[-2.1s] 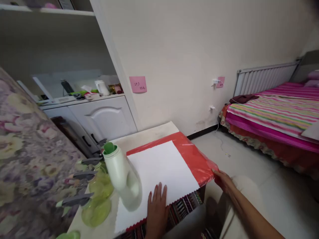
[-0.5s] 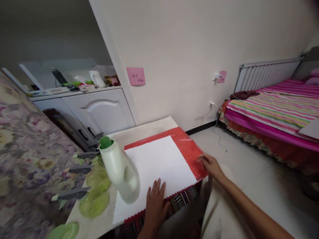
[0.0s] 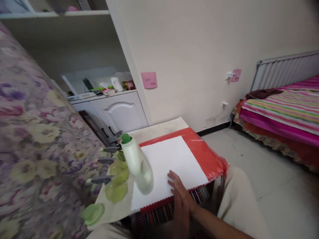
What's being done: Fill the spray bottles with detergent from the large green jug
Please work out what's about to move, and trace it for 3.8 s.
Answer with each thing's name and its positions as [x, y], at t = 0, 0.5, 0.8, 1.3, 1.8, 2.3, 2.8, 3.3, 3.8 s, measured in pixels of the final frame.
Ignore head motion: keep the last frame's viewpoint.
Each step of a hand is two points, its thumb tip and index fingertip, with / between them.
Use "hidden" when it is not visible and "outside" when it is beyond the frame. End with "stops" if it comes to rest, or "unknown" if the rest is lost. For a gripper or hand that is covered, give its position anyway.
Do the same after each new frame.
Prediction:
right hand: [176, 180]/[171, 172] [173, 188]/[170, 175] [175, 182]/[175, 169] [175, 185]/[175, 172] [179, 191]/[175, 180] [180, 193]/[176, 182] [180, 193]/[176, 181] [183, 195]/[173, 185] [181, 198]/[171, 188]

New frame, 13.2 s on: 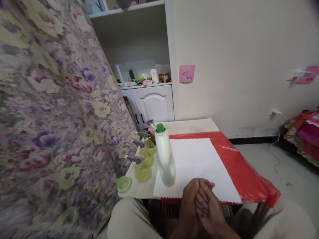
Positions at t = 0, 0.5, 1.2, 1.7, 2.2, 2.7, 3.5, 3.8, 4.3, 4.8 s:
right hand: [200, 180]/[204, 198] [191, 179]/[189, 188] [191, 178]/[186, 172] [191, 189]/[181, 195] [199, 164]/[198, 174] [193, 177]/[190, 162] [194, 159]/[190, 189] [202, 155]/[195, 183] [207, 152]/[201, 178] [209, 151]/[203, 176]

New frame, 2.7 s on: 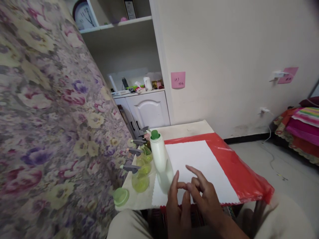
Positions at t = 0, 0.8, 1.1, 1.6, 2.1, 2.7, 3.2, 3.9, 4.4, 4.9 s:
large pale green detergent jug: [161, 163] [161, 163] [161, 163] [161, 163] [161, 163] [161, 163] [161, 163] [152, 159] [188, 153] [213, 153]
left hand: [186, 190]/[176, 174] [163, 178]/[182, 193] [161, 171]/[178, 189] [165, 165]/[177, 188] [164, 164]/[174, 184] [164, 162]/[174, 181] [154, 181]/[157, 179] [162, 198]/[159, 183] [164, 194]/[164, 186] [164, 194]/[165, 187]
right hand: [189, 182]/[186, 167] [189, 164]/[187, 195] [195, 159]/[191, 188] [201, 156]/[197, 182] [203, 154]/[200, 180] [203, 153]/[200, 178] [179, 171]/[177, 169] [157, 173]/[159, 172] [192, 167]/[193, 165] [216, 166]/[215, 165]

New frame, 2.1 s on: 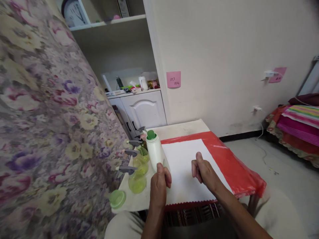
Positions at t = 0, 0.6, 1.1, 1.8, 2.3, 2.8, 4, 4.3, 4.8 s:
large pale green detergent jug: [156, 157] [156, 157] [156, 157] [147, 160] [184, 152] [208, 151] [210, 154] stops
round yellow-green spray bottle: [137, 182] [137, 182] [137, 182] [137, 182] [137, 182] [137, 182] [144, 181] [184, 182] [197, 188]
gray trigger spray head with tube: [127, 169] [127, 169] [127, 169] [127, 169] [127, 169] [127, 169] [127, 169] [127, 169] [186, 163]
left hand: [160, 164]/[170, 184] [160, 163]/[170, 181] [150, 182]/[153, 179] [160, 198]/[156, 183] [161, 194]/[161, 186] [162, 194]/[162, 188] [152, 182]/[138, 178] [191, 189]/[177, 173] [191, 171]/[192, 167]
right hand: [198, 153]/[196, 179] [199, 152]/[196, 177] [175, 171]/[174, 169] [154, 173]/[156, 172] [189, 166]/[189, 164] [212, 164]/[211, 163] unknown

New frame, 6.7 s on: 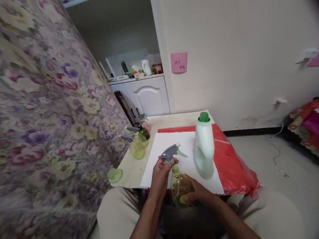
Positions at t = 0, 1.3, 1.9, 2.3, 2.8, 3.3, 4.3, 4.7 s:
round yellow-green spray bottle: [181, 189] [180, 183] [178, 185] [178, 185] [179, 183] [180, 178] [171, 163] [171, 163]
gray trigger spray head with tube: [170, 152] [164, 148] [148, 140] [148, 155] [149, 152] [151, 155] stops
left hand: [172, 162]/[171, 157] [162, 148]/[164, 143] [152, 142]/[151, 143] [155, 153]/[153, 153] [153, 150]/[153, 152] [152, 163]/[149, 160] [155, 166]/[157, 165] [155, 167]/[158, 165]
right hand: [185, 204]/[175, 178] [179, 197]/[179, 171] [178, 197]/[176, 173] [178, 201]/[176, 173] [178, 199]/[178, 170] [179, 189]/[181, 167] [179, 177]/[179, 162] [208, 161]/[214, 157]

